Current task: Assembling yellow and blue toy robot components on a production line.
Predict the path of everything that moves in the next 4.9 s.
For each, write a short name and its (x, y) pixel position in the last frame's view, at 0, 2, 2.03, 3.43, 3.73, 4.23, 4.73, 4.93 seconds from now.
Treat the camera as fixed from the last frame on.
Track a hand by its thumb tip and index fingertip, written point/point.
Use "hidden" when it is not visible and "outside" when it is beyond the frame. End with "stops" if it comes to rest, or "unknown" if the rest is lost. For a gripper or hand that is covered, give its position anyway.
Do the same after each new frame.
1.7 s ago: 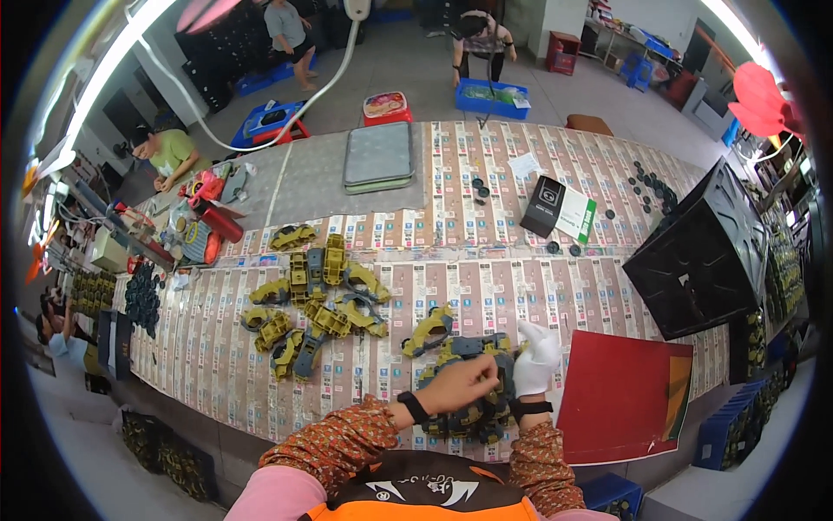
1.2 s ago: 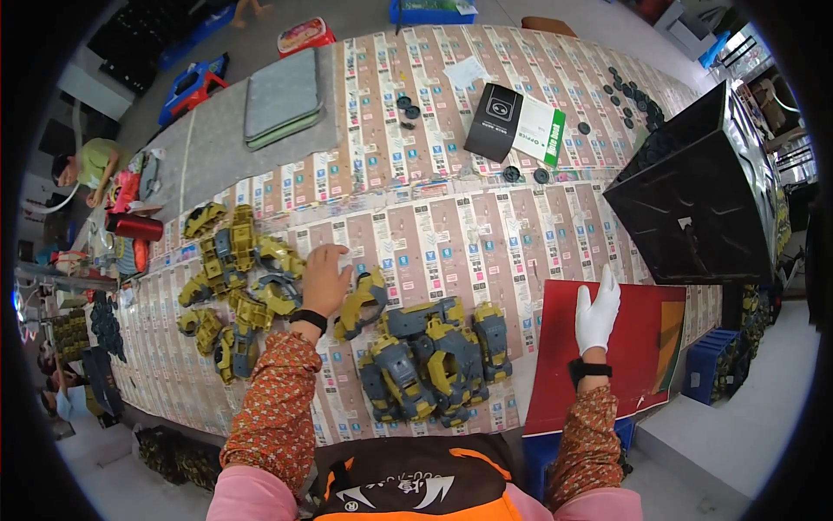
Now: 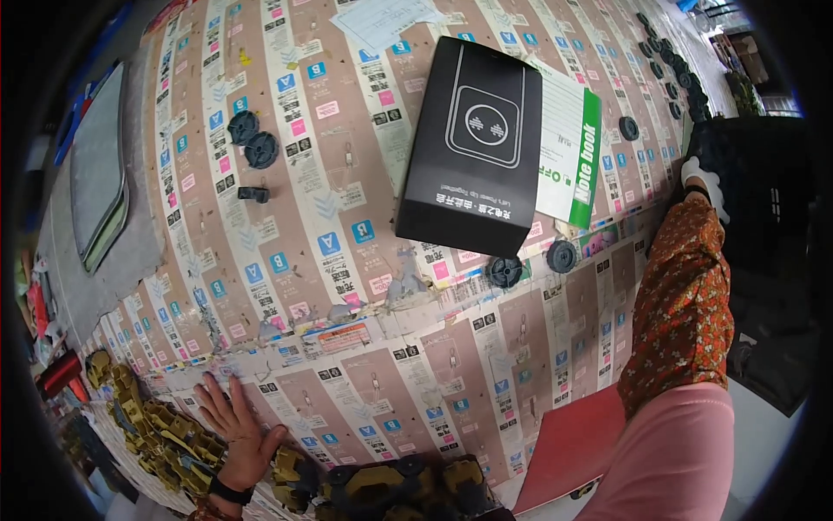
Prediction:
yellow and blue toy car body: (294, 477) (294, 477) (294, 477) (295, 468) (264, 484) outside outside outside
left hand: (278, 428)/(228, 379) (284, 397)/(242, 352) (284, 396)/(242, 351) (318, 475)/(266, 446) (265, 486)/(238, 448) outside outside outside
right hand: (688, 155)/(713, 180) (570, 229)/(582, 212) (559, 247)/(573, 226) (415, 502)/(409, 470) outside/(458, 520) outside outside outside

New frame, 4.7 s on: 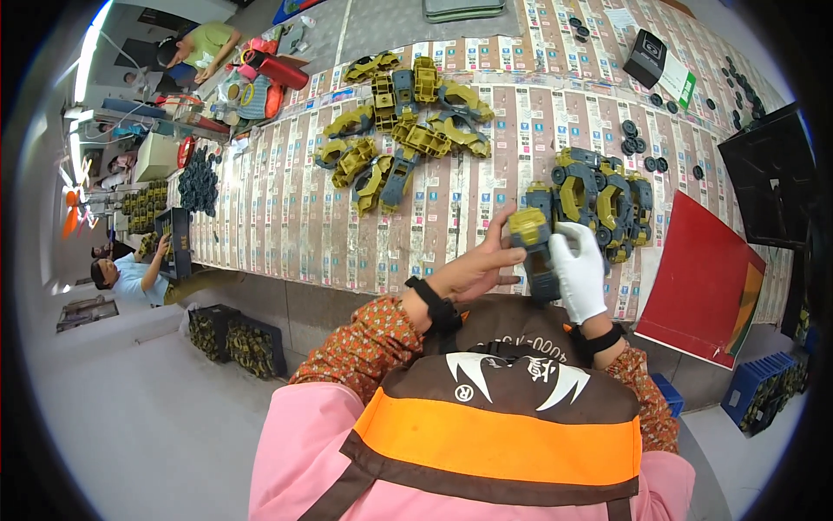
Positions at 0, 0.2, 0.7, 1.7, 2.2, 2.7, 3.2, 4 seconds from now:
yellow and blue toy car body: (535, 254) (504, 243) (520, 249) (555, 233) (515, 198) (536, 180) (527, 179) (514, 183)
small dark toy wheel: hidden (536, 207) (563, 216) (543, 178) (534, 163) (543, 138) (533, 135) (518, 139)
small dark toy wheel: (639, 145) (639, 145) (639, 145) (639, 145) (638, 145) (637, 146) (567, 203) (553, 208)
left hand: (515, 245)/(513, 207) (491, 194)/(514, 191) (525, 210)/(525, 185) (574, 236)/(563, 176) (528, 163)/(522, 161) (523, 142)/(538, 147) (511, 144)/(531, 149) (499, 152)/(510, 148)
right hand: (551, 238)/(555, 227) (544, 224)/(545, 204) (578, 223)/(570, 194) (595, 238)/(586, 194) (631, 147)/(628, 139) (631, 152)/(633, 141) (565, 214)/(566, 193) (557, 220)/(558, 208)

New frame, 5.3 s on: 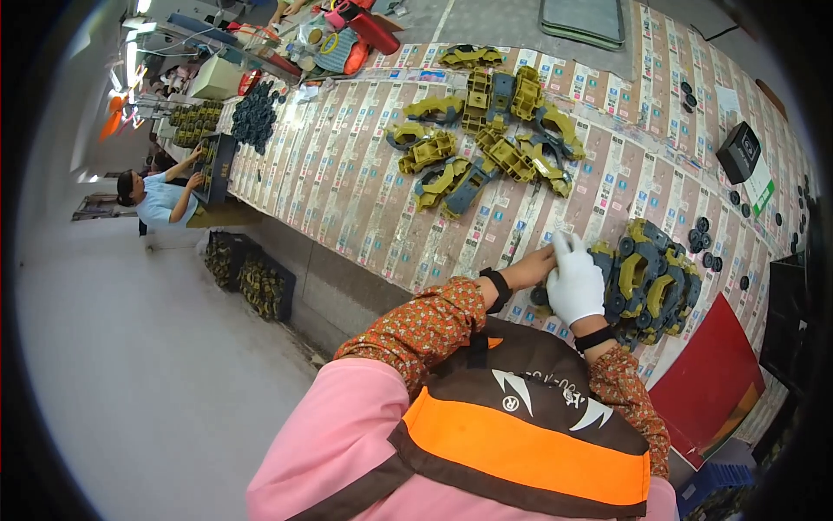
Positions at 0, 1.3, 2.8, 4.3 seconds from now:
yellow and blue toy car body: (541, 296) (623, 283) stops
yellow and blue toy car body: (466, 190) (572, 205) (625, 290) (633, 229)
small dark toy wheel: hidden (707, 236) (649, 267) (642, 180)
small dark toy wheel: hidden (706, 242) (706, 242) (652, 268)
left hand: (556, 256)/(559, 242) (568, 175)/(581, 175) (646, 284)/(632, 244) (628, 183)/(635, 195)
right hand: (560, 276)/(560, 245) (701, 256)/(706, 251) (657, 273)/(654, 249) (663, 270)/(652, 249)

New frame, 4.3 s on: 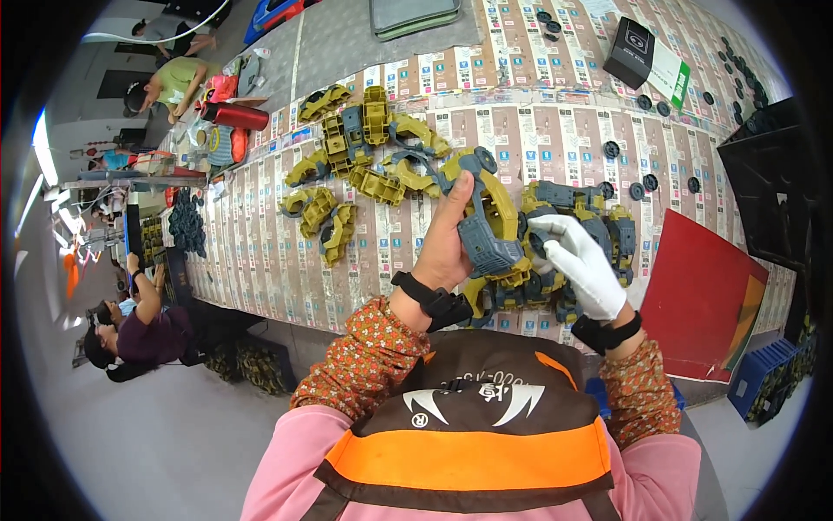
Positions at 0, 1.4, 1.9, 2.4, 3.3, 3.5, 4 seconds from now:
yellow and blue toy car body: (487, 219) (497, 299) (515, 331) (500, 305) (498, 290) (500, 288) (521, 281)
small dark toy wheel: (605, 190) (604, 188) (583, 228) (539, 298) (527, 267) (528, 270) hidden
left hand: (463, 174)/(489, 176) (507, 266)/(511, 248) (506, 350)/(528, 301) (480, 271)/(495, 250) (495, 261)/(492, 238) (506, 269)/(497, 244) (537, 284)/(524, 244)
right hand: (551, 240)/(537, 219) (613, 191)/(603, 179) (547, 242)/(545, 223) (528, 294)/(536, 276) (533, 288)/(523, 232) (530, 306)/(526, 234) (544, 298)/(543, 231)

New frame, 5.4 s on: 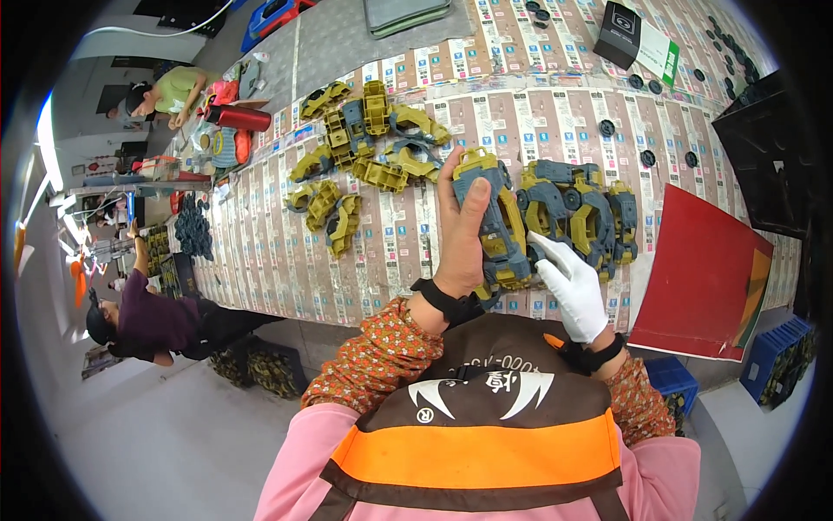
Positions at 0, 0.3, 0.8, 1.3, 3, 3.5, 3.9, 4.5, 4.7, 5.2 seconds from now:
yellow and blue toy car body: (496, 224) (493, 220) (513, 240) (510, 249) hidden hidden hidden hidden hidden hidden
yellow and blue toy car body: (380, 173) (380, 173) (380, 173) (384, 170) (486, 236) (467, 248) (479, 267) (492, 264) (511, 265) (490, 235)
small dark toy wheel: (607, 128) (607, 128) (607, 128) (607, 128) (514, 216) (510, 250) (506, 216) (519, 238) (542, 237) (506, 185)
left hand: (478, 180)/(467, 152) (512, 209)/(456, 156) (509, 222)/(497, 206) (397, 158)/(357, 175) (456, 204)/(482, 194) (469, 236)/(454, 199) (463, 236)/(482, 221) (501, 254)/(481, 215) (521, 258)/(505, 213) (477, 206)/(497, 200)
right hand: (540, 266)/(532, 238) (537, 287)/(530, 244) (515, 273)/(529, 220) (547, 250)/(555, 211) (512, 226)/(517, 214) (497, 243)/(497, 230) (507, 225)/(509, 195) (525, 244)/(516, 216) (540, 244)/(534, 216) (651, 161)/(653, 152)

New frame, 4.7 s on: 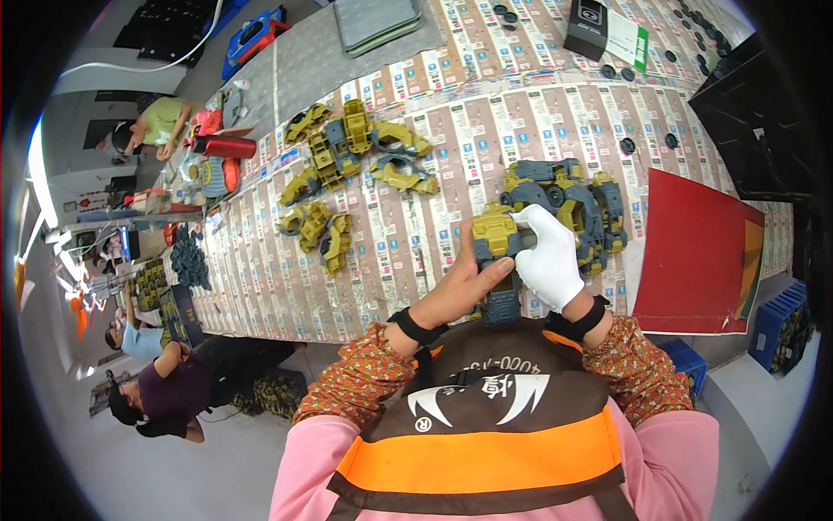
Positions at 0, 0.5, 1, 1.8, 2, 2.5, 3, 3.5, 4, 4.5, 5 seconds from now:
yellow and blue toy car body: (497, 267) (476, 236) (477, 206) (472, 219) (473, 218) (496, 225) (503, 254) (529, 263) (510, 239) (490, 271) (495, 270)
small dark toy wheel: (525, 237) (482, 194) (471, 158) (469, 166) (468, 166) hidden hidden hidden hidden hidden hidden
small dark toy wheel: (627, 146) (625, 148) (565, 181) (515, 230) (515, 235) (531, 255) hidden hidden hidden hidden hidden
small dark toy wheel: (672, 141) (672, 141) (672, 141) (672, 141) (672, 141) (672, 141) (671, 139) (632, 132) (557, 241) (520, 226) (522, 239)
left hand: (507, 260)/(488, 218) (459, 214)/(479, 207) (454, 187)/(470, 177) (460, 201)/(455, 178) (464, 203)/(447, 175) (499, 216)/(459, 175) (478, 236)/(496, 230) (527, 271)/(538, 237) (454, 222)/(475, 202) (476, 240)/(478, 208) (491, 247)/(480, 215)
right hand: (524, 244)/(515, 217) (630, 148)/(631, 139) (572, 187)/(569, 172) (521, 247)/(517, 220) (524, 254)/(518, 227) (530, 266)/(519, 241) (669, 141)/(670, 136) (627, 138)/(632, 140) (546, 246)/(556, 238) (521, 230)/(524, 205) (534, 254)/(523, 219)

